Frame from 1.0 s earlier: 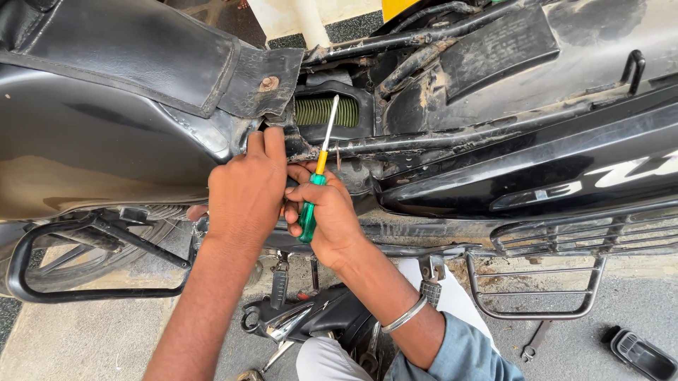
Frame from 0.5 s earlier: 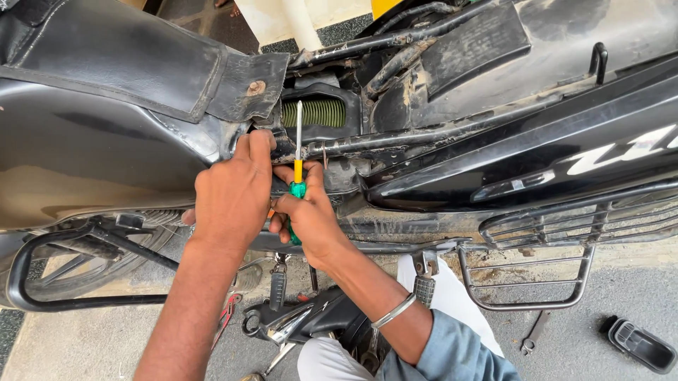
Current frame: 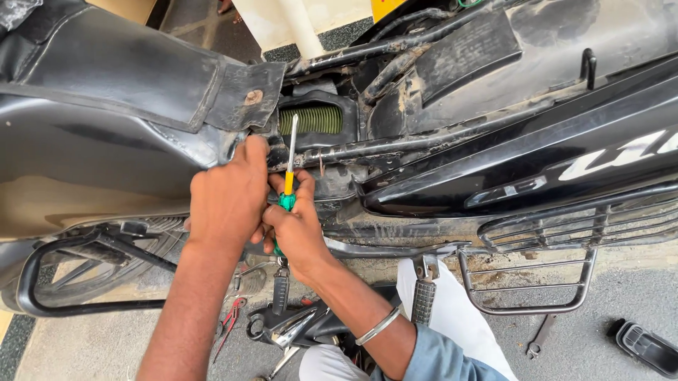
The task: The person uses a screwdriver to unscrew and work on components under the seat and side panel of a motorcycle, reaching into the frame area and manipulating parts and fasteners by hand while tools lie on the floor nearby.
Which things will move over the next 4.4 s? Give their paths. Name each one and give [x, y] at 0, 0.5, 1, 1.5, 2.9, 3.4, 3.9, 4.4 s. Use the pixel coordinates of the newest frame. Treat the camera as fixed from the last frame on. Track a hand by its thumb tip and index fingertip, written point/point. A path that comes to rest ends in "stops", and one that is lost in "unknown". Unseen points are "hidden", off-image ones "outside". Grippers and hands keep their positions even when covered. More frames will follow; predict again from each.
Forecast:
green and yellow screwdriver: [288, 185] [293, 186] [299, 184] [309, 186] [304, 191] [310, 218] [379, 293] [465, 356]
left hand: [253, 173]/[249, 160] [253, 177]/[252, 158] [252, 173]/[250, 151] [256, 179]/[252, 153] [268, 192]/[266, 180] [263, 190]/[270, 184] [249, 186]/[241, 205] [244, 168]/[238, 173]
right hand: [267, 214]/[283, 174] [271, 216]/[286, 173] [273, 210]/[285, 177] [285, 206]/[290, 176] [285, 201]/[283, 176] [299, 218]/[297, 183] [356, 292]/[349, 274] [455, 360]/[444, 347]

